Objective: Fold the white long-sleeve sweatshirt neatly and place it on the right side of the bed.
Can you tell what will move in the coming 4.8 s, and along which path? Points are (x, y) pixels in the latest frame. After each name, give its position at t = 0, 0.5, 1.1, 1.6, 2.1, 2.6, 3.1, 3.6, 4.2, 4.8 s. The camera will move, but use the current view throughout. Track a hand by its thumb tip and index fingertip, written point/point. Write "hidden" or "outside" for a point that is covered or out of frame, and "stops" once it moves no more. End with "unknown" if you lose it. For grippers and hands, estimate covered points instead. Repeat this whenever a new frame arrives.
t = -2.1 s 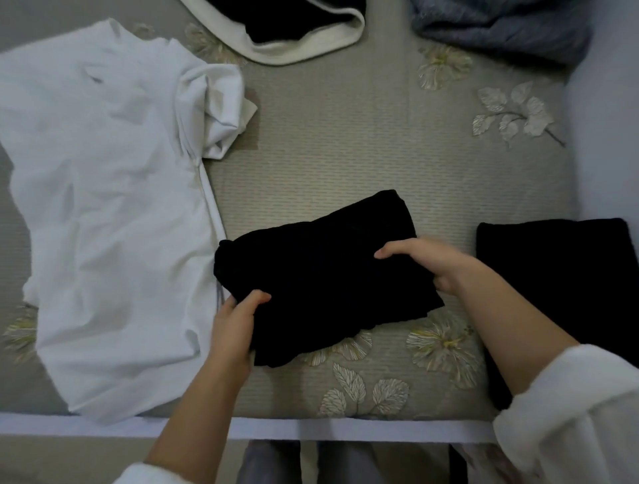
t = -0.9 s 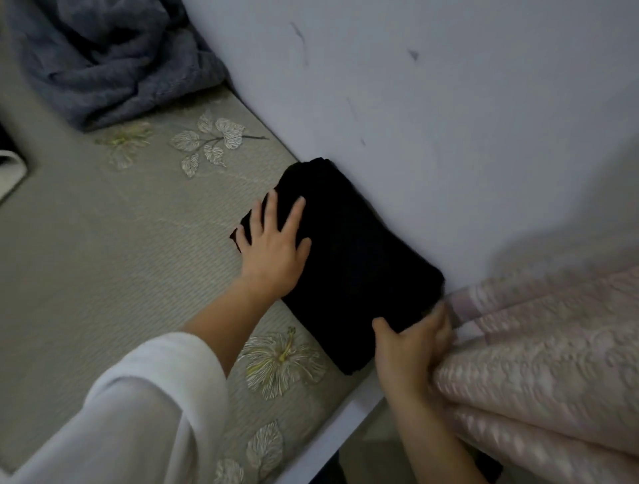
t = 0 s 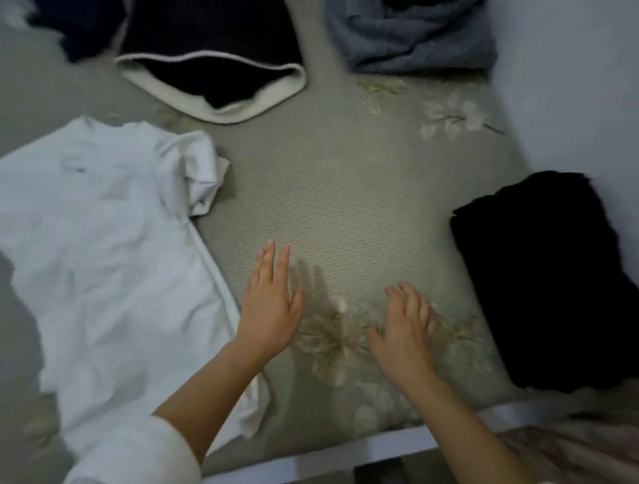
white long-sleeve sweatshirt: (125, 274) (125, 274) (140, 297) (141, 300) (129, 289) (112, 290) outside hidden hidden hidden
left hand: (299, 283)/(285, 243) (92, 327)/(57, 310) (111, 394)/(97, 400) (41, 253)/(17, 230) (64, 258)/(31, 209) outside/(6, 251) outside unknown
right hand: (369, 323)/(385, 286) (193, 328)/(225, 306) (278, 284)/(287, 293) (118, 276)/(135, 252) (149, 225)/(153, 178) (148, 188)/(157, 185) outside unknown

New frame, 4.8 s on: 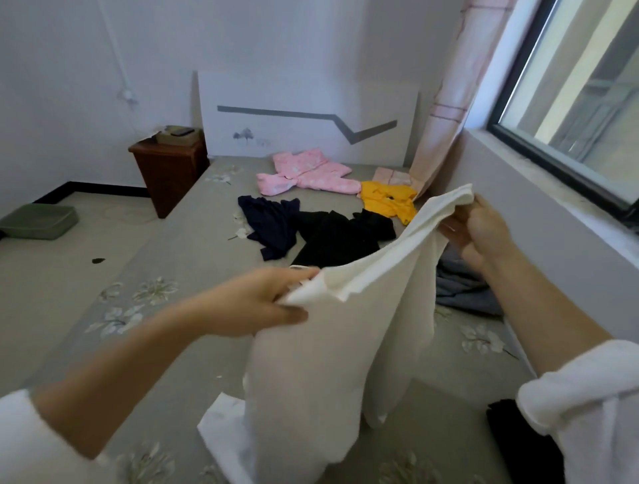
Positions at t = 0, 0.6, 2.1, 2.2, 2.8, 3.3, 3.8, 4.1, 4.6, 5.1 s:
white long-sleeve sweatshirt: (329, 359) (313, 278) (218, 386) (223, 396) (241, 407) (239, 401) (251, 398) (249, 406) (250, 400) (252, 391)
left hand: (307, 313)/(331, 276) (211, 160)/(202, 185) (121, 471)/(93, 469) outside (202, 450)/(208, 432) (282, 466)/(267, 426) (283, 462)/(265, 423) (283, 468)/(265, 424) (233, 359)/(236, 350) (208, 308)/(219, 297)
right hand: (454, 197)/(446, 196) (440, 142)/(431, 164) outside outside (304, 451)/(307, 445) (354, 421)/(354, 434) (382, 461)/(406, 452) (312, 404)/(325, 385) (300, 348)/(309, 334) (315, 319)/(320, 310)

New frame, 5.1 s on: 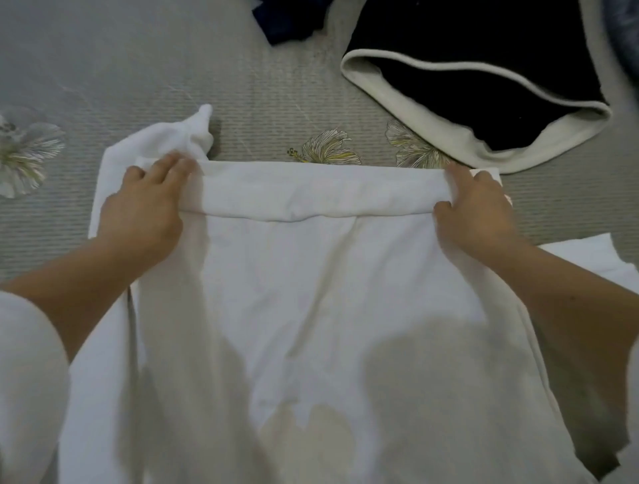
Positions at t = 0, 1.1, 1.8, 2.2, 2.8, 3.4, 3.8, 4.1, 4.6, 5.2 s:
white long-sleeve sweatshirt: (324, 374) (333, 356) (313, 353) (313, 353) (369, 385) (362, 374) (511, 439) (520, 430) outside (367, 445)
left hand: (161, 198)/(183, 160) (225, 179)/(198, 136) (368, 267)/(358, 223) (515, 433)/(481, 365) (578, 459)/(528, 393) (567, 448)/(520, 388) outside outside outside (393, 458)/(420, 473)
right hand: (444, 200)/(449, 174) (491, 190)/(506, 157) (543, 230)/(549, 218) outside outside outside outside outside outside (621, 447)/(544, 425)

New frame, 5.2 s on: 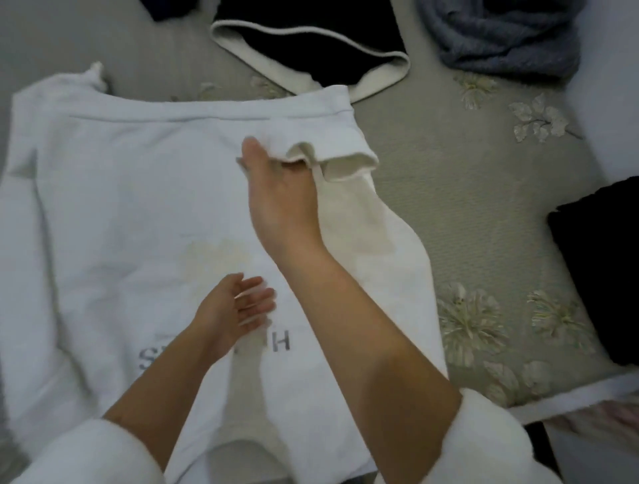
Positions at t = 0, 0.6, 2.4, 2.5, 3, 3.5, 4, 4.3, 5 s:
white long-sleeve sweatshirt: (220, 264) (221, 266) (211, 259) (211, 260) (206, 260) (204, 259) (191, 267) (129, 270) (88, 286)
left hand: (243, 277)/(262, 284) (205, 215)/(208, 217) (121, 184)/(122, 175) (123, 187)/(124, 177) (135, 195)/(134, 186) (146, 207)/(138, 180) (13, 236)/(8, 245) outside outside
right hand: (247, 146)/(237, 160) (293, 321)/(307, 292) (364, 279)/(374, 257) (360, 292)/(385, 266) (392, 317)/(403, 318) (243, 279)/(256, 243) (107, 299)/(118, 247) (110, 303)/(128, 239) (111, 303)/(127, 237)

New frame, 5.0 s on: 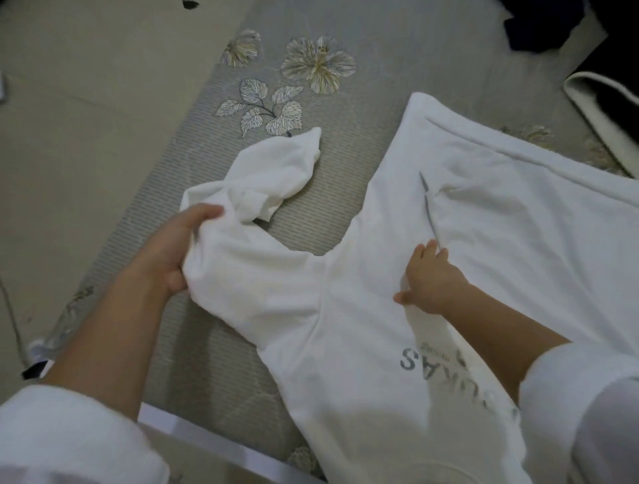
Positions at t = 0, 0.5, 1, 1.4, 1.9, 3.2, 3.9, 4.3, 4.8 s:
white long-sleeve sweatshirt: (469, 299) (493, 310) (496, 307) (498, 304) (510, 311) (540, 359) (516, 353) (506, 346) (506, 346)
left hand: (228, 213)/(236, 216) (430, 348)/(430, 288) (423, 351)/(423, 298) (428, 365)/(444, 322) (475, 354)/(485, 323) (336, 399)/(355, 390) (342, 302)/(333, 279) (396, 445)/(387, 379) outside/(360, 436)
right hand: (392, 291)/(426, 241) (505, 273)/(498, 268) (450, 207)/(440, 210) (582, 266)/(578, 270) outside (397, 400)/(390, 411) (360, 416)/(352, 425) outside/(569, 475) outside

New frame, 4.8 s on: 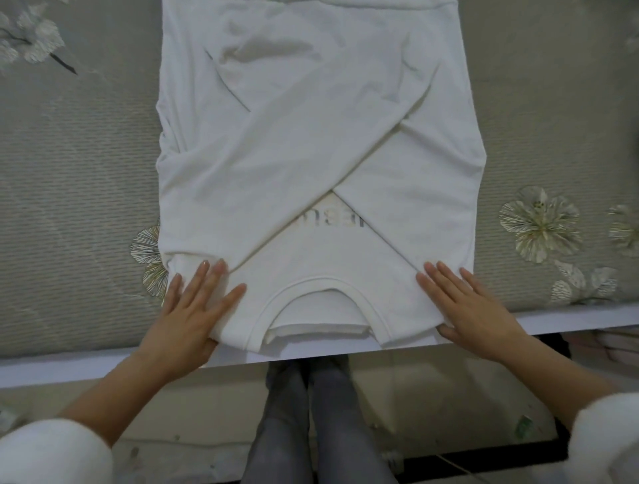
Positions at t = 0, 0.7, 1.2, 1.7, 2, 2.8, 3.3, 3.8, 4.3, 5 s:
white long-sleeve sweatshirt: (319, 165) (336, 194) (333, 174) (329, 166) (332, 162) (339, 152) (339, 152) (322, 155) (286, 121) (237, 145)
left hand: (206, 354)/(235, 292) (267, 299)/(226, 309) (252, 144)/(225, 195) (246, 72)/(225, 75) (217, 64)/(203, 75) (311, 146)/(299, 116) (266, 179)/(230, 157) (388, 185)/(374, 149) (303, 124)/(319, 135) (115, 149)/(179, 173)
right hand: (437, 322)/(424, 270) (473, 302)/(479, 304) (474, 166)/(458, 172) (435, 86)/(446, 77) (450, 67)/(454, 82) (380, 147)/(383, 114) (432, 184)/(445, 161) (463, 163)/(478, 153) (379, 94)/(381, 107) (166, 127)/(173, 136)

